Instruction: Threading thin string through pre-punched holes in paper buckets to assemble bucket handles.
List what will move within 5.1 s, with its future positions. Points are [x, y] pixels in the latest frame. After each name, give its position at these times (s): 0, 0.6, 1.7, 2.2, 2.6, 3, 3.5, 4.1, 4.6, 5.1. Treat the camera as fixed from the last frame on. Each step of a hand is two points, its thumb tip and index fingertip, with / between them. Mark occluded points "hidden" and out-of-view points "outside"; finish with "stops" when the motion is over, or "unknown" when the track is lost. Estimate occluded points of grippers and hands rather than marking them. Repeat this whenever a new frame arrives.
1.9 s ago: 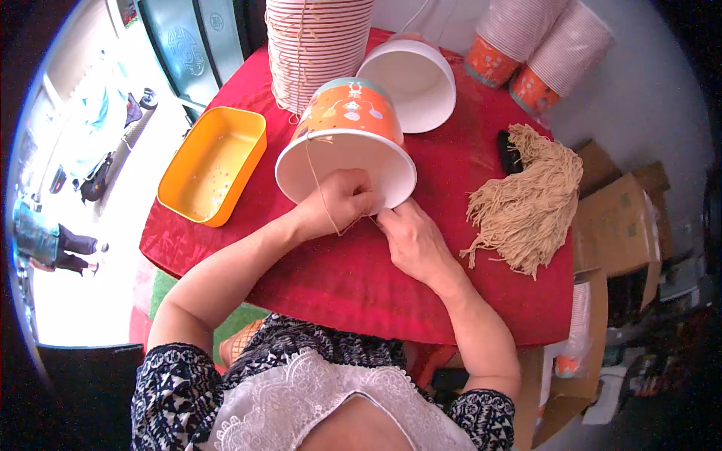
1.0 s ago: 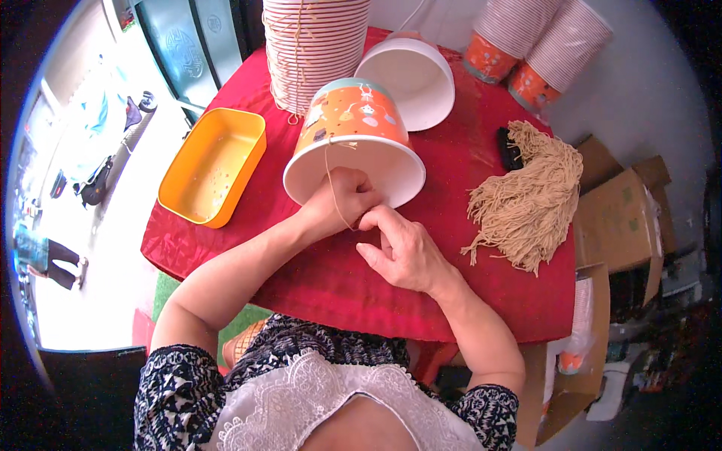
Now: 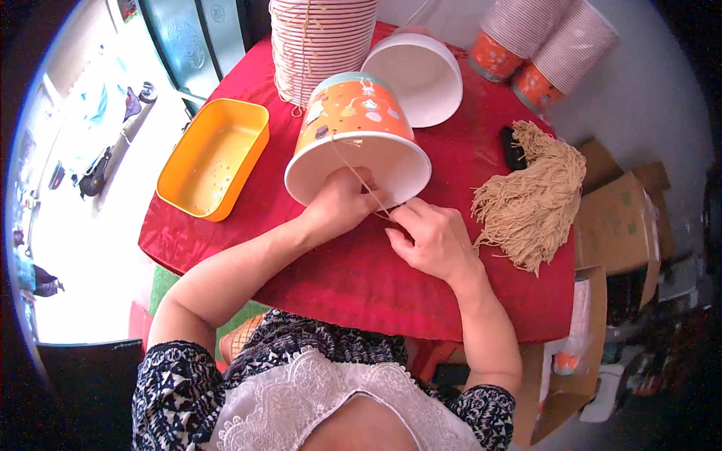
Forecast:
thin beige string: [367, 188] [364, 185] [350, 202] [365, 218] [361, 207] stops
left hand: [384, 196]/[375, 196] [383, 194]/[373, 196] [380, 214]/[379, 206] [375, 202]/[372, 205] [379, 200]/[376, 205] [379, 195]/[378, 198] [371, 189]/[381, 189] [367, 206]/[368, 201] stops
right hand: [396, 227]/[401, 221] [397, 222]/[396, 221] [390, 214]/[393, 210] [418, 233]/[420, 238] [394, 209]/[403, 191] [385, 207]/[389, 197] [385, 201]/[388, 199] [382, 202]/[387, 199] stops

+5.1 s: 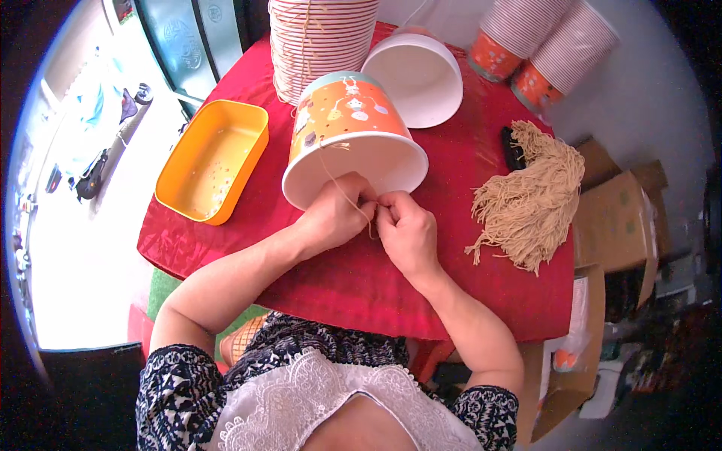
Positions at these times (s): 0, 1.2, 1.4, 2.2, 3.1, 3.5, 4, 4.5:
orange patterned paper bucket: [353, 136] [355, 136] [354, 135] [354, 133] [416, 102] [419, 125] [279, 26] outside
thin beige string: [357, 207] [359, 216] [357, 215] [356, 206] [401, 187] [410, 204] [310, 49] outside
left hand: [372, 209]/[371, 204] [374, 216]/[374, 210] [371, 208]/[371, 203] [359, 197]/[355, 198] [353, 223]/[337, 224] [362, 126]/[363, 115] [263, 82]/[199, 3] outside
right hand: [381, 209]/[384, 203] [388, 206]/[383, 204] [386, 206]/[383, 203] [396, 212]/[399, 215] [448, 166]/[430, 183] [451, 179]/[435, 176] [453, 181]/[442, 158] [439, 185]/[425, 171]

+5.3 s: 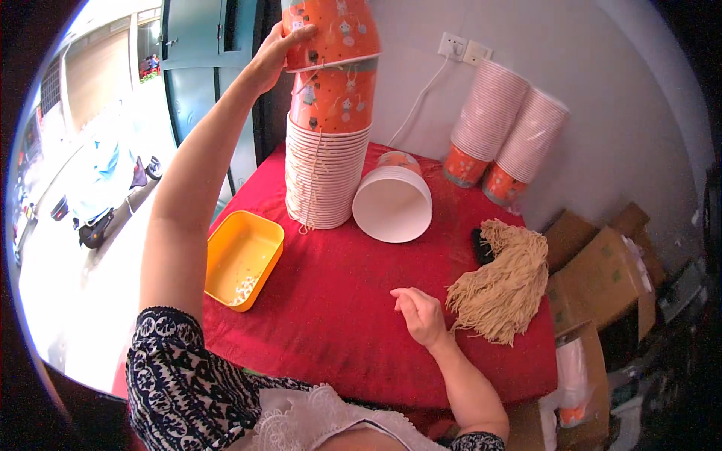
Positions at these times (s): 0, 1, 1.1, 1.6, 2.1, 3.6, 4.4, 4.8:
orange patterned paper bucket: [331, 25] [339, 69] [339, 70] [337, 79] [335, 84] [340, 90] stops
orange patterned paper bucket: [393, 204] [393, 204] [393, 204] [393, 204] [393, 204] [390, 202] [389, 206] [383, 216]
left hand: [310, 25]/[315, 24] [325, 73]/[317, 48] [327, 76]/[317, 49] [325, 88]/[313, 56] [324, 95]/[308, 61] [389, 173]/[398, 164] [389, 178]/[398, 174] [381, 185]/[379, 182]
right hand: [403, 295]/[396, 293] [401, 299]/[393, 297] [401, 300]/[393, 298] [401, 299]/[393, 299] [400, 299]/[393, 299] [392, 294]/[390, 293] [387, 296]/[389, 298] [385, 296]/[386, 298]

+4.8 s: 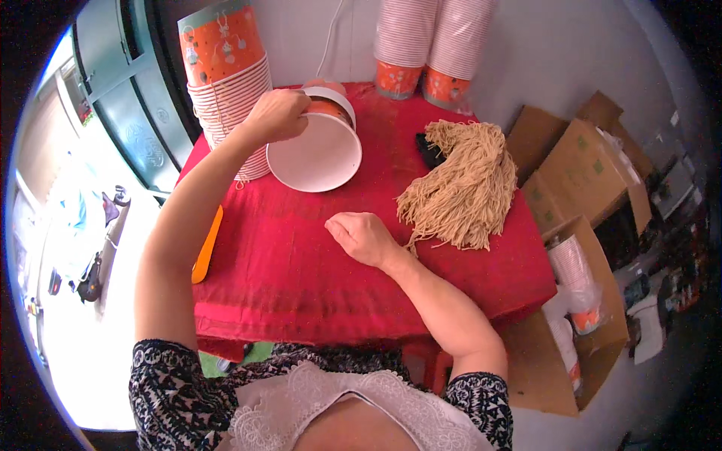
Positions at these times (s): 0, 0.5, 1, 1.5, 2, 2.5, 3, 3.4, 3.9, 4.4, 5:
orange patterned paper bucket: [315, 147] [294, 182] [296, 180] [290, 179] stops
bundle of beige strings: [465, 186] [465, 186] [465, 186] [465, 186] [458, 187] [462, 186] [456, 183] [441, 193] [432, 199] [435, 202] [431, 192]
left hand: [296, 116]/[295, 114] [274, 152]/[272, 148] [292, 178]/[280, 152] [387, 211]/[376, 210] [382, 232]/[374, 231] [383, 235]/[376, 236] [439, 172]/[432, 154] [430, 151]/[434, 150] [426, 180]/[429, 185] [430, 186]/[431, 194] [427, 172]/[429, 181]
right hand: [330, 225]/[335, 227] [330, 228]/[330, 228] [470, 145]/[463, 143] [492, 152]/[498, 164] [504, 158]/[496, 167] [502, 147]/[499, 155] [454, 142]/[454, 164] [448, 153]/[447, 144] [453, 162]/[445, 182] [450, 164]/[444, 162] [433, 186]/[443, 187]

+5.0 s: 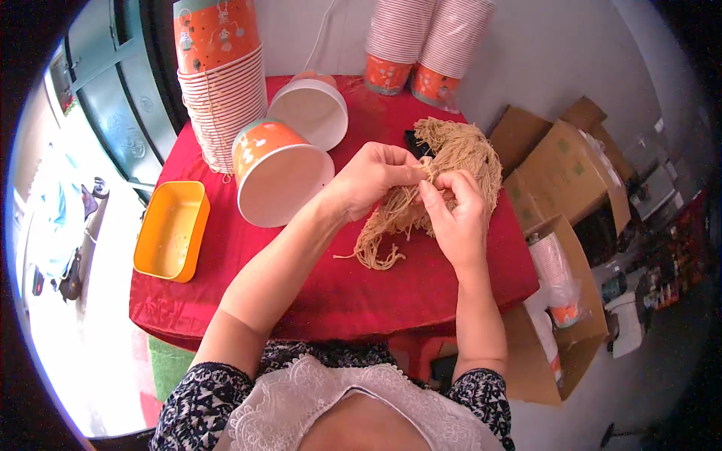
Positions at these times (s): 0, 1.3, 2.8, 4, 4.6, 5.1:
bundle of beige strings: [426, 192] [463, 203] [467, 200] [449, 186] stops
thin beige string: hidden hidden hidden hidden [385, 285] [332, 274]
left hand: [421, 171]/[423, 180] [426, 232]/[434, 224] [411, 225]/[414, 212] [420, 242]/[413, 236] [322, 352]/[317, 346] [238, 279]/[220, 275]
right hand: [427, 185]/[436, 187] [520, 158]/[522, 167] [510, 146]/[523, 153] [427, 183]/[435, 166] [430, 182]/[439, 162] [433, 179]/[444, 159]

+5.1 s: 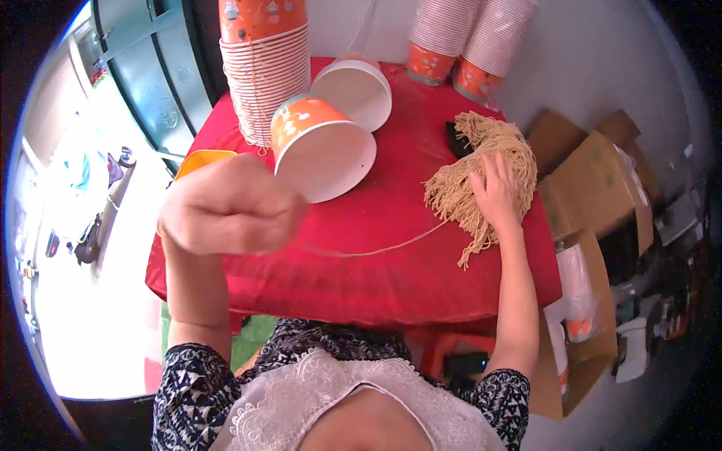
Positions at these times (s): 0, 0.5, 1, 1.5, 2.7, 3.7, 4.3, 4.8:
orange patterned paper bucket: [322, 150] [322, 150] [322, 143] [314, 148] [311, 179] [311, 178] [304, 161] [311, 164]
thin beige string: [378, 250] [374, 241] [406, 242] [407, 241] [369, 208] [429, 228] [396, 248] [399, 248]
left hand: [279, 245]/[257, 241] [351, 207]/[338, 203] [347, 195]/[339, 190] [345, 184]/[342, 172] [327, 172]/[332, 177] [345, 199]/[349, 195] [344, 195]/[340, 196] [342, 199]/[329, 201]
right hand: [472, 174]/[485, 155] [361, 197]/[353, 196] [385, 179]/[383, 182] [396, 172]/[394, 177] [373, 214]/[380, 220] [362, 207]/[367, 209] [357, 187]/[363, 208] [346, 190]/[349, 202]

